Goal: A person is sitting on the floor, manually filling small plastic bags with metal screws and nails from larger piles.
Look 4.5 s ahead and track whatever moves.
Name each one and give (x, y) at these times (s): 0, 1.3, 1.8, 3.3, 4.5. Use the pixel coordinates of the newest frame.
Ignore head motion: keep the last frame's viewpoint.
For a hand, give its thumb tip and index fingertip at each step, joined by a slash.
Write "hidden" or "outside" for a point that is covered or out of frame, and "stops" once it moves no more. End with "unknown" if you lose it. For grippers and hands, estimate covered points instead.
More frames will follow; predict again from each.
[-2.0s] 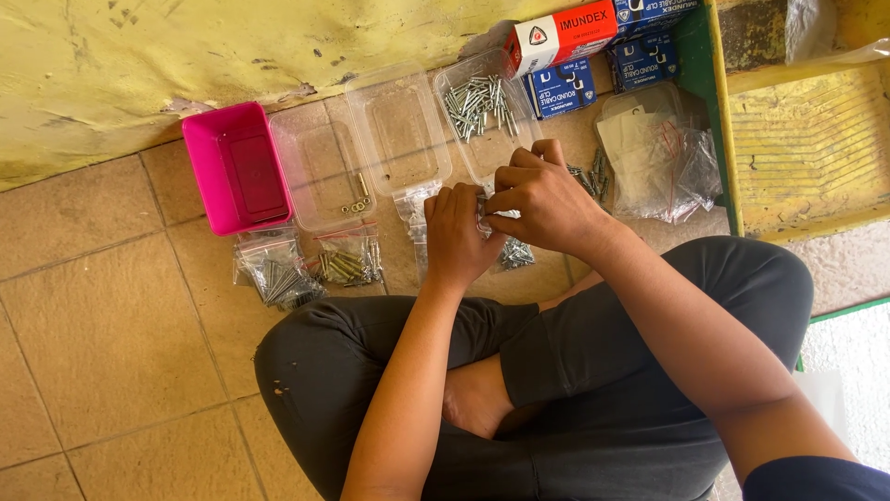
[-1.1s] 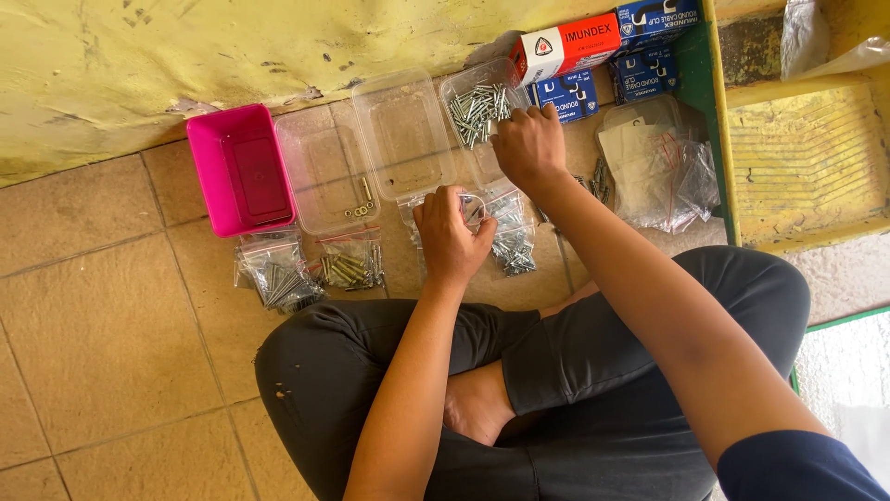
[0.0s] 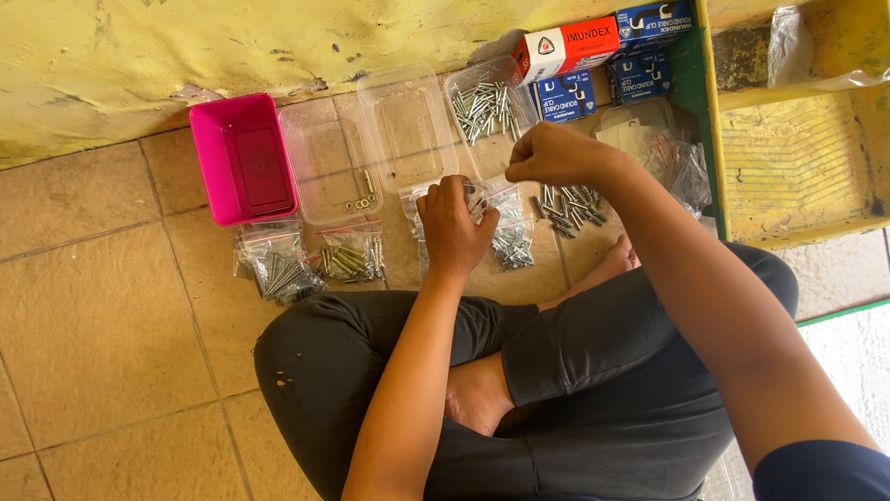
small clear zip bag of screws: (476, 203) (481, 204) (478, 202) (464, 234) (459, 211)
left hand: (488, 207)/(471, 185) (494, 212)/(479, 188) (490, 206)/(477, 188) (474, 225)/(452, 229) (478, 196)/(448, 191)
right hand: (500, 178)/(516, 182) (491, 145)/(502, 137) (483, 119)/(487, 121) (477, 237)/(499, 242) (514, 139)/(519, 141)

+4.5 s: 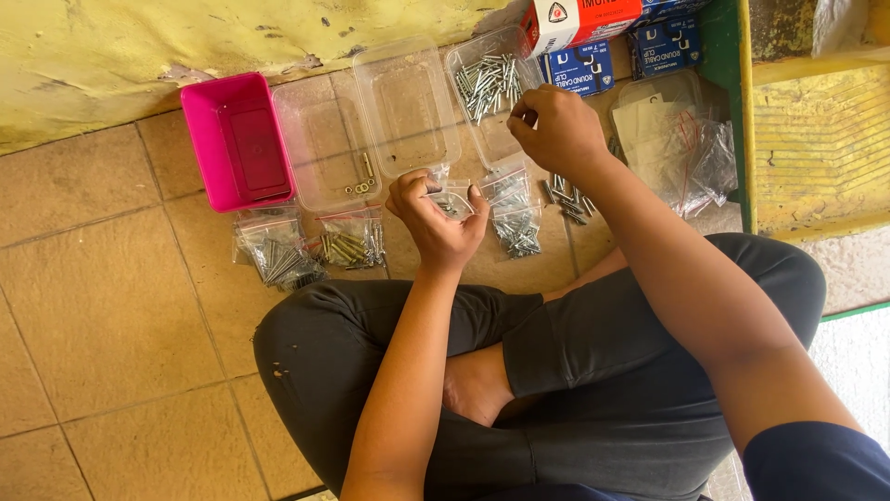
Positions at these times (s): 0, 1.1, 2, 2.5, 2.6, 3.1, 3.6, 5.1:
small clear zip bag of screws: (452, 203) (452, 204) (453, 207) (453, 210) (452, 207) (454, 208) (455, 206) (471, 198)
pinch of silver screws: hidden (486, 119) (451, 195) hidden hidden hidden hidden hidden
pinch of silver screws: hidden hidden hidden hidden hidden hidden (487, 116) (469, 188)
left hand: (472, 187)/(440, 182) (473, 193)/(445, 183) (471, 205)/(451, 189) (473, 199)/(448, 191) (470, 197)/(446, 183) (472, 199)/(451, 194) (472, 198)/(452, 191) (481, 199)/(472, 181)
right hand: (516, 123)/(522, 124) (492, 114)/(500, 128) (463, 210)/(465, 204) (511, 136)/(516, 129) (522, 124)/(523, 118) (485, 128)/(502, 132) (486, 120)/(497, 123) (478, 207)/(488, 203)

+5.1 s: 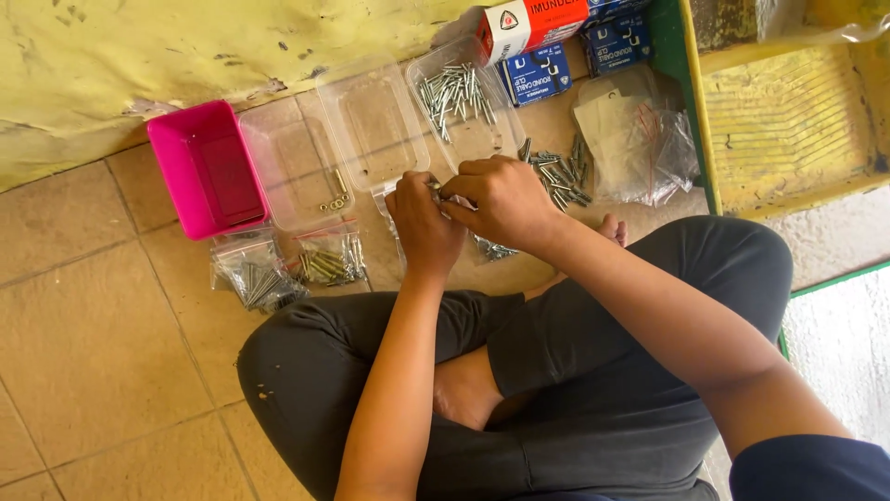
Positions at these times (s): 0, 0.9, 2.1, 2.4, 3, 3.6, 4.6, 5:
small clear zip bag of screws: (441, 199) (444, 195) (444, 196) (445, 197) (459, 195) (449, 196) stops
pinch of silver screws: hidden hidden hidden (465, 143) (465, 196) hidden hidden hidden
right hand: (446, 206)/(457, 202) (482, 129)/(494, 122) (479, 106)/(481, 116) (473, 139)/(494, 134) (482, 201)/(496, 192) (445, 203)/(462, 191) (462, 129)/(460, 118) (463, 117)/(465, 120)

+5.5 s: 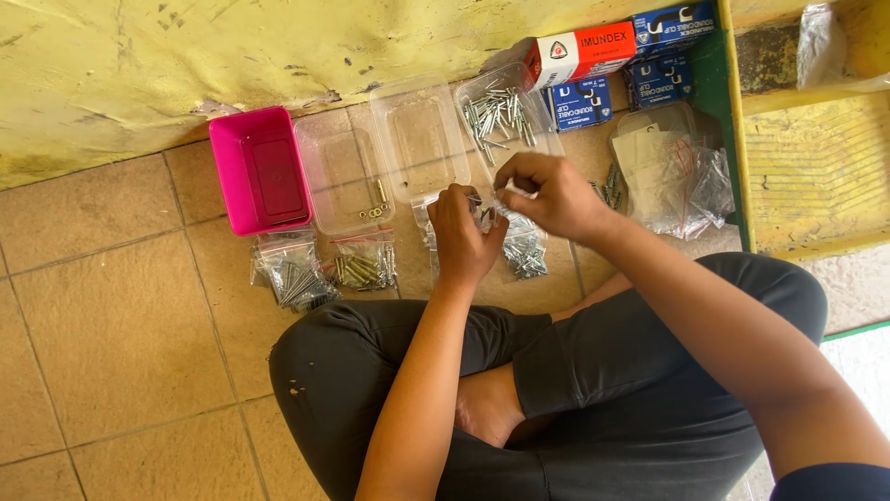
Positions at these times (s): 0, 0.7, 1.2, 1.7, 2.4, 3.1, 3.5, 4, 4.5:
small clear zip bag of screws: (481, 214) (480, 215) (476, 215) (475, 216) (476, 219) (478, 220) (491, 191) (494, 187) (473, 214)
left hand: (498, 210)/(481, 198) (496, 214)/(479, 201) (491, 215)/(473, 201) (489, 216)/(472, 202) (493, 218)/(472, 205) (495, 218)/(478, 202) (514, 217)/(484, 180) (498, 206)/(482, 183) (499, 206)/(472, 189)
right hand: (502, 198)/(502, 192) (510, 186)/(508, 177) (490, 163)/(506, 158) (487, 157)/(503, 159) (499, 207)/(495, 199) (481, 243)/(487, 233) (521, 180)/(515, 181) (520, 167)/(518, 170) (483, 217)/(487, 217)

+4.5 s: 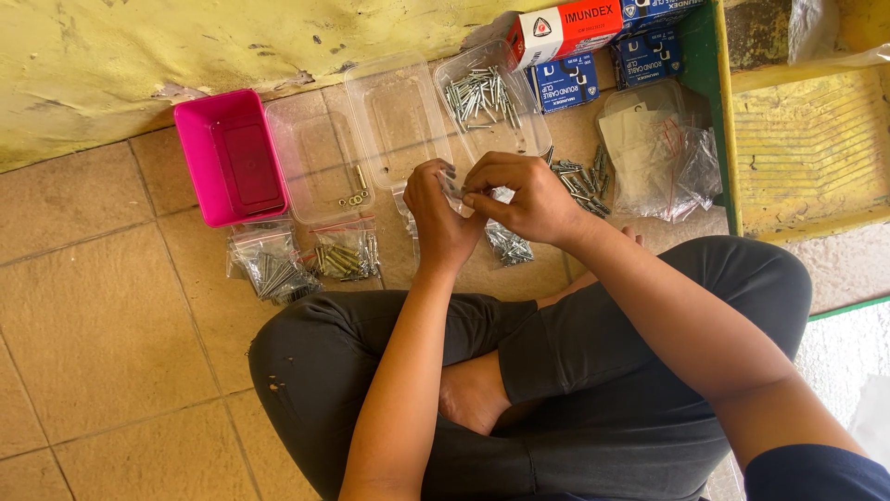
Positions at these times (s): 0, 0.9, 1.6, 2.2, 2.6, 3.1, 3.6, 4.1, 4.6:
small clear zip bag of screws: (458, 196) (465, 202) (468, 202) (469, 197) (482, 200) (491, 222) (492, 212) (471, 212) (467, 208)
left hand: (485, 188)/(457, 170) (479, 204)/(455, 190) (482, 206)/(459, 188) (483, 202)/(460, 185) (500, 202)/(478, 187) (503, 217)/(486, 208) (505, 212)/(488, 196) (491, 193)/(464, 199) (484, 198)/(463, 201)
right hand: (467, 199)/(471, 200) (492, 135)/(496, 118) (478, 127)/(488, 133) (488, 126)/(500, 127) (498, 210)/(502, 198) (502, 239)/(505, 224) (505, 221)/(504, 223) (515, 161)/(515, 159) (500, 123)/(506, 126)

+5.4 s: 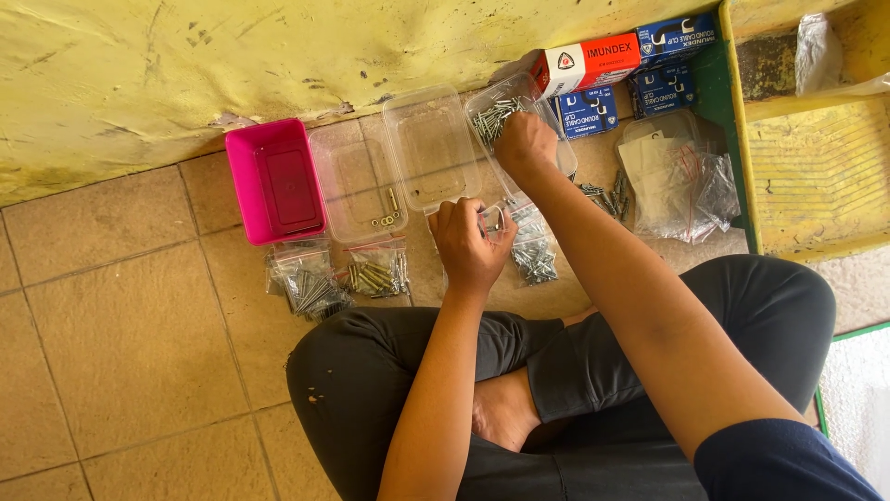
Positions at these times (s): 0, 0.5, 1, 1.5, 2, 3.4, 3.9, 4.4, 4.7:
pinch of silver screws: hidden (502, 137) (497, 219) (492, 223) hidden hidden hidden hidden hidden
pinch of silver screws: hidden hidden hidden hidden hidden hidden (499, 155) (497, 226) (499, 235)
left hand: (508, 211)/(486, 210) (507, 209)/(484, 208) (508, 215)/(486, 212) (510, 221)/(488, 216) (513, 221)/(490, 200) (511, 235)/(495, 221) (508, 232)/(492, 220) (515, 234)/(501, 226) (512, 236)/(496, 226)
right hand: (509, 141)/(513, 143) (499, 145)/(503, 140) (497, 229)/(498, 221) (499, 233)/(501, 224) (507, 233)/(506, 217) (502, 149)/(512, 148) (502, 161)/(511, 158) (504, 233)/(502, 227) (503, 237)/(504, 230)

